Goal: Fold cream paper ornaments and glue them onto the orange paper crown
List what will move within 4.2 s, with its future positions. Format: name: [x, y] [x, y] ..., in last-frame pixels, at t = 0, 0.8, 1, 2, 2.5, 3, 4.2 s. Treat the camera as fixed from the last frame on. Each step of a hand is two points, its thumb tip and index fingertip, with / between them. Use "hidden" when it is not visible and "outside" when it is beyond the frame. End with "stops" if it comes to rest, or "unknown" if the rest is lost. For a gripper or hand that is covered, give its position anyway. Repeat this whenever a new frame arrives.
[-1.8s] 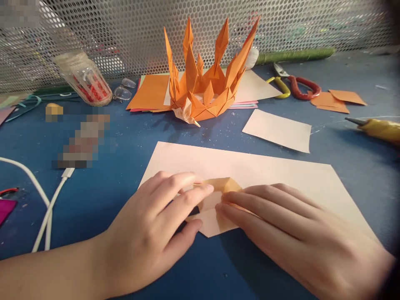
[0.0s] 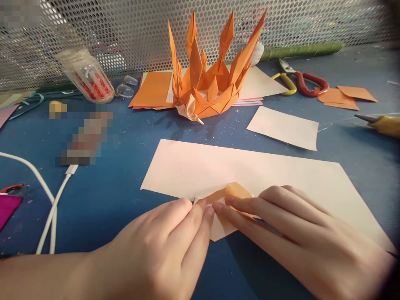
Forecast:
small folded cream paper ornament: [223, 207] [220, 210] [220, 210] [222, 216] [221, 219] [221, 213] [224, 206]
left hand: [197, 227]/[213, 215] [199, 233]/[207, 218] [199, 233]/[206, 217] [197, 213]/[208, 207] [190, 208]/[215, 210] [201, 200]/[196, 228] [195, 213]/[213, 218]
right hand: [254, 230]/[222, 210] [251, 229]/[215, 210] [249, 228]/[214, 209] [240, 204]/[217, 195] [236, 199]/[240, 203] [230, 204]/[238, 213] [282, 220]/[245, 225]

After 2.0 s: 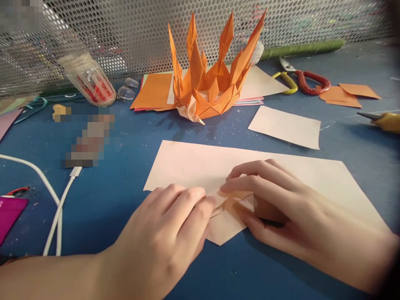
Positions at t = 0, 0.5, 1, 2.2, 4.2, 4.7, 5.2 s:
small folded cream paper ornament: [225, 216] [225, 220] [225, 214] [228, 206] [219, 203] [216, 201] [215, 199]
left hand: [201, 213]/[211, 207] [194, 208]/[218, 210] [204, 200]/[200, 228] [199, 214]/[216, 218] [196, 241]/[208, 225] [211, 219]/[209, 217] [200, 220]/[201, 224]
right hand: [243, 204]/[220, 195] [239, 199]/[243, 203] [233, 205]/[241, 214] [286, 220]/[249, 224] [294, 216]/[279, 229] [237, 231]/[218, 220] [253, 224]/[228, 234]

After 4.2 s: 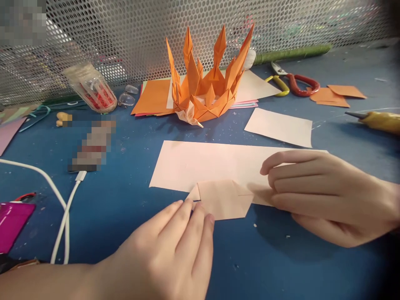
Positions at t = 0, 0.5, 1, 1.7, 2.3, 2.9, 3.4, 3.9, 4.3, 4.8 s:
small folded cream paper ornament: [220, 200] [217, 199] [216, 197] [214, 196] [213, 194] [213, 194] [215, 192] [218, 192] [219, 194] [224, 197]
left hand: [199, 236]/[211, 222] [213, 215]/[211, 215] [202, 217]/[204, 222] [204, 198]/[199, 218] [190, 192]/[189, 208] [187, 197]/[189, 208] [185, 198]/[198, 211] [199, 212]/[214, 211] [199, 218]/[224, 209] [193, 215]/[221, 207]
right hand: [289, 209]/[278, 225] [237, 226]/[220, 217] [252, 218]/[230, 230] [228, 200]/[228, 210] [225, 188]/[244, 206] [223, 188]/[248, 203] [224, 188]/[247, 203] [236, 182]/[228, 186] [234, 187]/[230, 192] [233, 179]/[231, 191]

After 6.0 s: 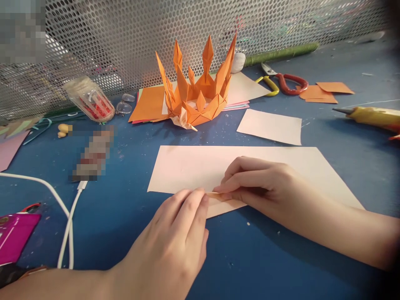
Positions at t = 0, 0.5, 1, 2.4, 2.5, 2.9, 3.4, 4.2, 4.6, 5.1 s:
small folded cream paper ornament: [219, 203] [218, 206] [224, 208] [223, 207] [224, 208] [229, 204] [215, 196] [240, 158] [253, 160] [253, 147]
left hand: [200, 219]/[206, 198] [203, 220]/[205, 207] [200, 235]/[213, 222] [203, 226]/[220, 214] [201, 226]/[220, 212] [206, 226]/[222, 214] [212, 219]/[219, 198] [256, 150]/[233, 125] [233, 156]/[251, 146] [229, 149]/[239, 148]
right hand: [231, 184]/[217, 197] [231, 185]/[226, 201] [241, 202]/[229, 206] [252, 196]/[228, 210] [255, 196]/[232, 213] [251, 192]/[236, 196] [235, 192]/[223, 199] [251, 151]/[231, 128] [252, 143]/[263, 145] [262, 149]/[268, 115]

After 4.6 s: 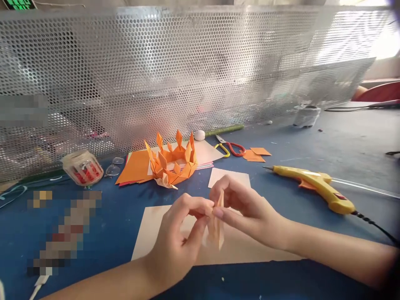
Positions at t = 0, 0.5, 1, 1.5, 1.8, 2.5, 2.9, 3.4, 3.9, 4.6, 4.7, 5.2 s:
small folded cream paper ornament: [217, 220] [214, 209] [215, 213] [214, 209] [209, 206] [209, 208] [207, 210] [204, 206] [202, 205] [201, 213] [201, 215] [204, 224]
left hand: [206, 216]/[211, 210] [202, 210]/[206, 210] [204, 218]/[208, 202] [205, 214]/[210, 211] [206, 211]/[208, 210] [208, 210]/[206, 206] [205, 206]/[201, 198] [204, 201]/[193, 192] [201, 196]/[186, 188] [206, 213]/[191, 190] [206, 215]/[194, 190] [210, 215]/[203, 197]
right hand: [212, 207]/[221, 207] [222, 210]/[212, 191] [226, 214]/[236, 229] [220, 207]/[210, 213] [219, 206]/[206, 210] [217, 206]/[215, 214] [215, 204]/[213, 212] [219, 208]/[207, 206] [220, 212]/[202, 209] [208, 212]/[218, 223] [209, 213]/[218, 224] [206, 215]/[218, 232]

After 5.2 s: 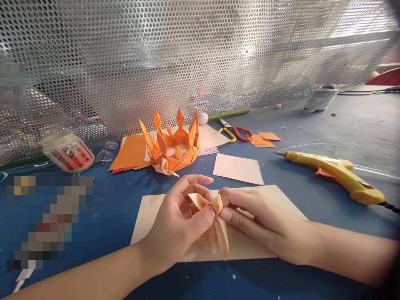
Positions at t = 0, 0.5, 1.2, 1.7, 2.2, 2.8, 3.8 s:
small folded cream paper ornament: [214, 218] [220, 227] [232, 226] [231, 224] [227, 221] [233, 228] [243, 245]
left hand: [221, 207]/[211, 185] [224, 209]/[219, 191] [223, 203]/[220, 183] [236, 205]/[226, 207] [233, 203]/[224, 203] [248, 224]/[227, 221] [257, 224]/[238, 239]
right hand: [217, 208]/[230, 226] [222, 215]/[247, 234] [231, 206]/[253, 221] [230, 209]/[238, 226] [212, 210]/[224, 225] [223, 210]/[233, 229] [231, 222]/[249, 240]

